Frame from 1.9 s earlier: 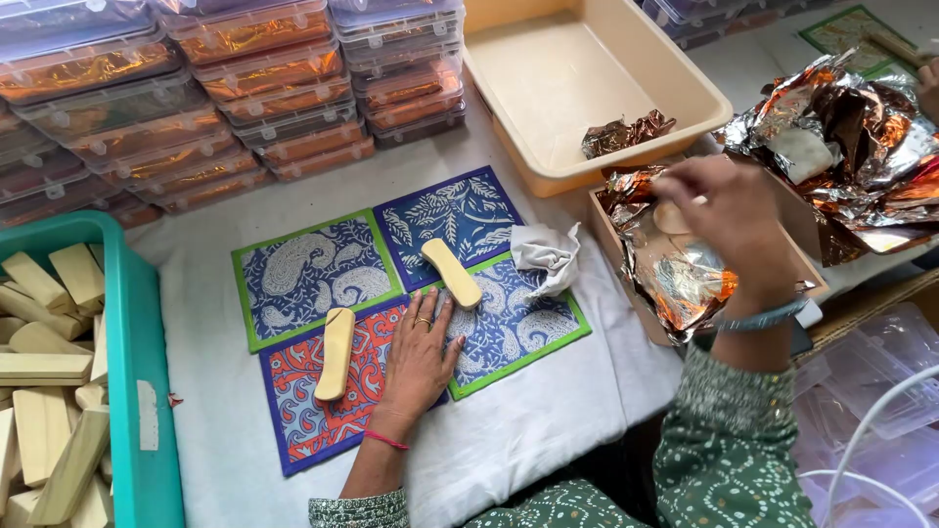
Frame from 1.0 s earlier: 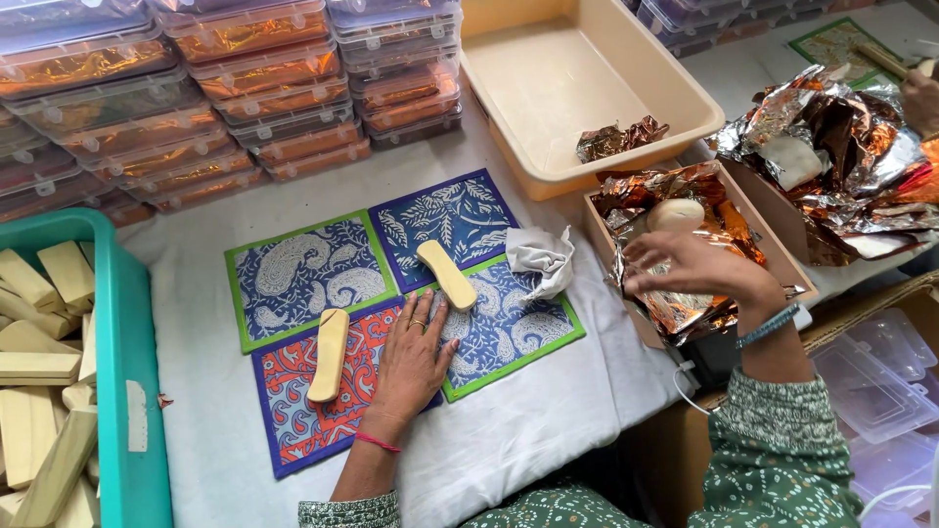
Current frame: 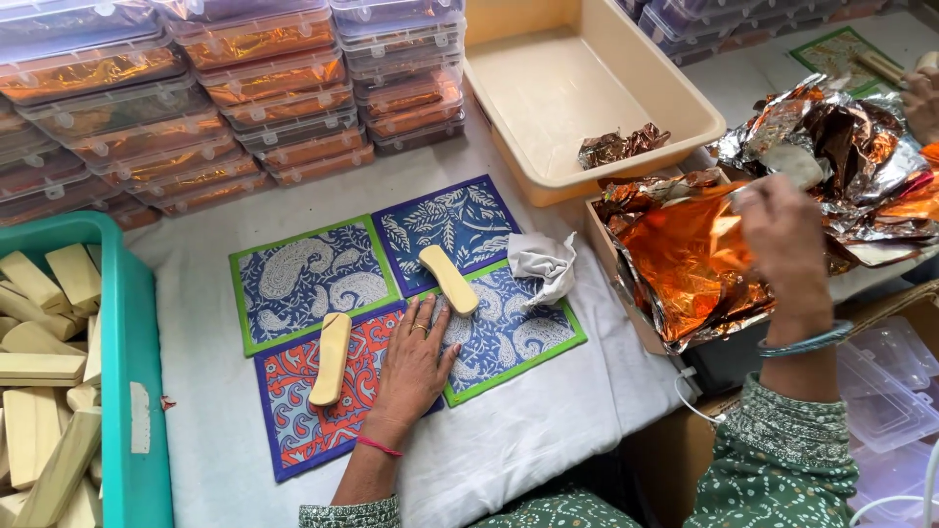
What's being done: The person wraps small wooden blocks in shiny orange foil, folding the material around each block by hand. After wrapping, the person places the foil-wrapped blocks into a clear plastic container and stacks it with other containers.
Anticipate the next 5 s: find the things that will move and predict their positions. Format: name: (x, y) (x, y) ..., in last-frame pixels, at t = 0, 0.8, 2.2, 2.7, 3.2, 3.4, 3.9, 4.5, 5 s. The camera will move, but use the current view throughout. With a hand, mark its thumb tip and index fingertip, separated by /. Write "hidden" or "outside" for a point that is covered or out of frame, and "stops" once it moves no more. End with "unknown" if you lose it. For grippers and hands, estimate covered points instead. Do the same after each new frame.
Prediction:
pale wooden block: (449, 280) (449, 280) (461, 228) (394, 281) (463, 244) (409, 293) (453, 279) (506, 253) (506, 253)
orange and silver foil sheet: (695, 249) (362, 300) (448, 323) (438, 320) (446, 321) (449, 313) (437, 320) (436, 325) (451, 331)
left hand: (459, 346)/(444, 305) (350, 321)/(349, 304) (429, 298)/(423, 302) (436, 291)/(437, 290) (439, 291)/(431, 291) (446, 288)/(448, 289) (433, 290)/(424, 285) (431, 298)/(421, 290) (418, 294)/(379, 256)
right hand: (751, 192)/(751, 202) (467, 263)/(467, 258) (483, 250)/(473, 213) (418, 298)/(409, 269) (482, 253)/(471, 229) (430, 307)/(419, 278) (471, 293)/(466, 267) (458, 303)/(415, 286) (505, 311)/(480, 296)

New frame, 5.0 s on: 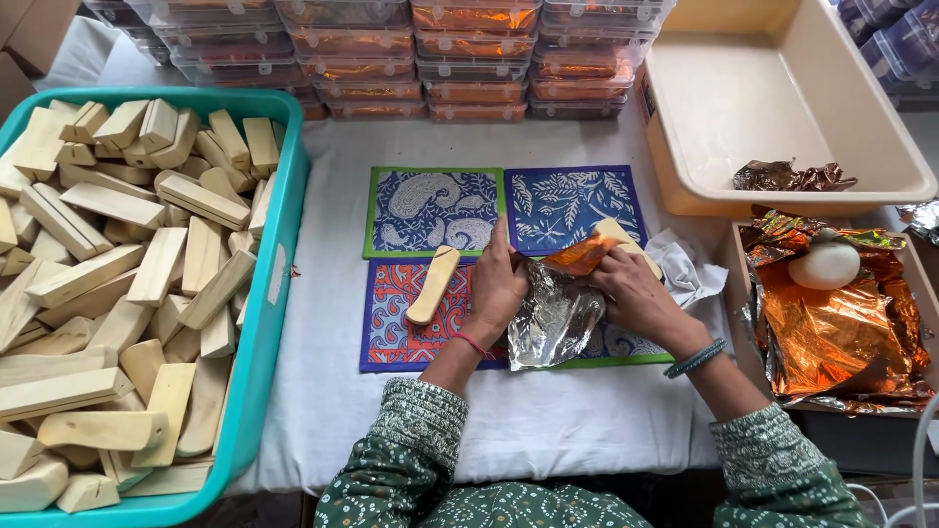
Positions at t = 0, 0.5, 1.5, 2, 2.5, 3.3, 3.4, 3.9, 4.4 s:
pale wooden block: (625, 243) (625, 243) (618, 239) (542, 220) (550, 259) (510, 204) (521, 199) (536, 226) (540, 231)
orange and silver foil sheet: (558, 301) (557, 292) (565, 283) (562, 298) (560, 300) (559, 289) (557, 286) (558, 285) (564, 288)
left hand: (524, 259)/(500, 211) (525, 252)/(503, 203) (582, 290)/(566, 246) (577, 292)/(565, 243) (577, 294)/(563, 249) (575, 292)/(565, 255) (573, 296)/(569, 250) (570, 294)/(547, 253) (577, 303)/(552, 278)
right hand: (604, 305)/(584, 282) (555, 275)/(560, 241) (614, 262)/(620, 218) (551, 235)/(537, 202) (565, 277)/(540, 244) (519, 220)/(510, 186) (531, 215)/(525, 183) (546, 246)/(534, 214) (549, 218)/(543, 202)

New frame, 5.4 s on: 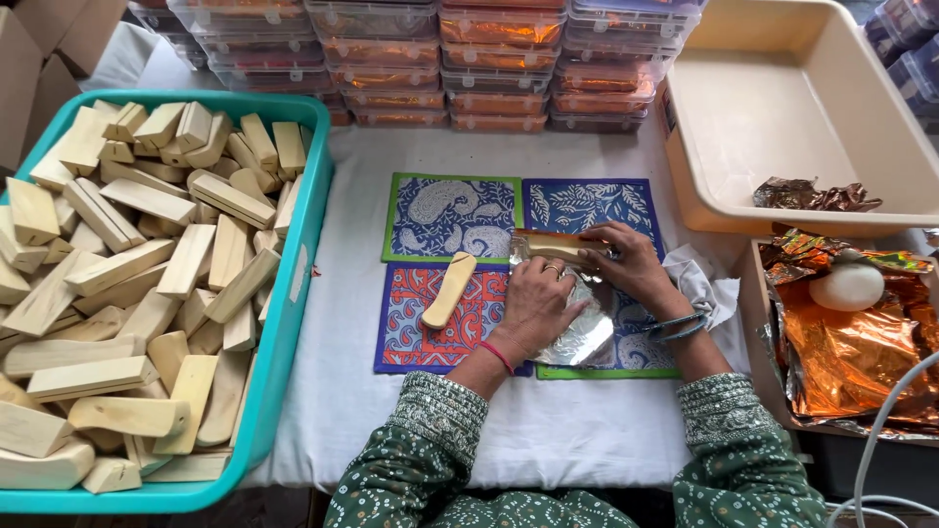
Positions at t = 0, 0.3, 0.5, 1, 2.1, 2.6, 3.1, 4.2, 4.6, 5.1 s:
orange and silver foil sheet: (577, 304) (570, 306) (569, 302) (566, 301) (566, 288) stops
left hand: (582, 308)/(563, 283) (561, 265)/(561, 223) (543, 253)/(551, 247) (544, 253)/(550, 245) (540, 257)/(536, 236) (538, 257)/(539, 232) (536, 258)/(538, 231) (539, 257)/(547, 248) (535, 266)/(540, 250) (543, 265)/(547, 222)
right hand: (582, 254)/(580, 236) (588, 258)/(587, 244) (600, 243)/(601, 226) (587, 252)/(592, 230) (587, 259)/(590, 234) (589, 261)/(593, 238) (583, 262)/(577, 231) (585, 276)/(582, 253) (585, 276)/(583, 246) (583, 273)/(581, 234)

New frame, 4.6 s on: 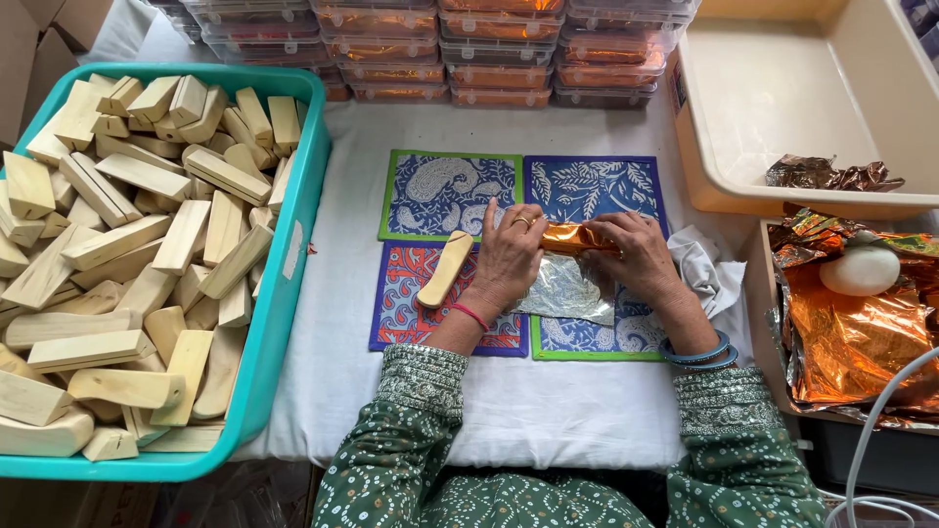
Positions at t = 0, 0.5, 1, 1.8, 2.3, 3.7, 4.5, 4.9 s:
pale wooden block: (566, 236) (569, 232) (570, 235) (567, 244) (565, 247) (554, 260) (559, 226) (529, 242)
orange and silver foil sheet: (566, 268) (564, 263) (566, 264) (564, 259) (564, 255) (554, 260) (559, 226) (529, 242)
left hand: (536, 246)/(542, 229) (545, 244)/(550, 200) (542, 251)/(551, 207) (528, 239)/(540, 227) (545, 257)/(541, 232) (541, 265)/(536, 254) (536, 238)/(532, 239) (529, 239)/(530, 235)
right hand: (587, 256)/(586, 225) (585, 253)/(584, 212) (585, 246)/(586, 217) (578, 249)/(583, 235) (584, 255)/(585, 237) (575, 272)/(570, 242) (565, 250)/(574, 226) (550, 266)/(548, 246)

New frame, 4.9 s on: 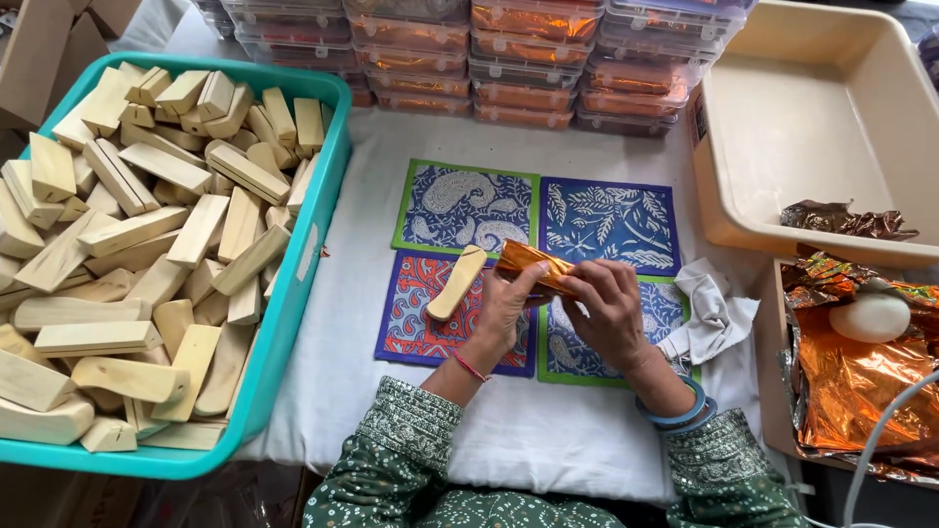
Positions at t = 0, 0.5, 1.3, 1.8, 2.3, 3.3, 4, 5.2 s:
pale wooden block: (543, 270) (545, 270) (580, 236) (524, 206) (453, 200) (460, 215) stops
orange and silver foil sheet: (543, 270) (545, 270) (580, 236) (524, 206) (453, 200) (460, 215) stops
left hand: (543, 267)/(544, 262) (533, 262)/(533, 257) (488, 223)/(489, 215) (411, 205)/(407, 197) (402, 207)/(389, 189) (349, 202)/(368, 183) (354, 200)/(384, 194) (454, 347)/(458, 335)
right hand: (562, 295)/(563, 276) (576, 283)/(575, 270) (600, 256)/(608, 242) (546, 228)/(555, 206) (475, 214)/(476, 192) (653, 187)/(609, 177) (590, 247)/(582, 241) (583, 257)/(580, 257)

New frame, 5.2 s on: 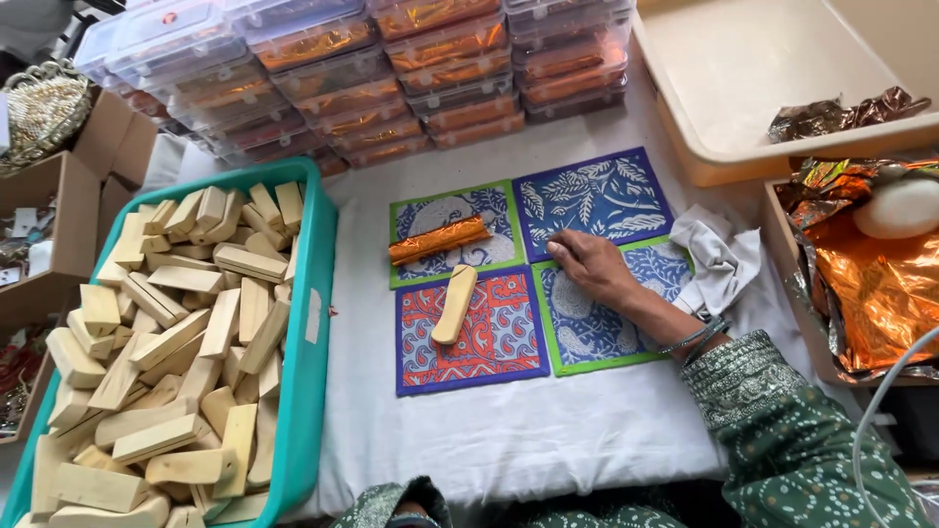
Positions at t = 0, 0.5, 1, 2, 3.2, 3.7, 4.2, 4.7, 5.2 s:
orange and silver foil sheet: (885, 286) (885, 286) (885, 286) (906, 290) hidden (554, 278) (533, 268) (540, 268) (565, 246)
left hand: (446, 370)/(449, 357) (512, 351)/(509, 330) (566, 291)/(562, 269) (571, 305)/(565, 284) (574, 308)/(568, 289) (501, 267)/(532, 243) (528, 265)/(550, 250) (543, 272)/(555, 255) (500, 228)/(511, 233)
right hand: (549, 247)/(550, 246) (552, 249)/(554, 247) (551, 273)/(552, 252) (878, 293)/(934, 269) unknown

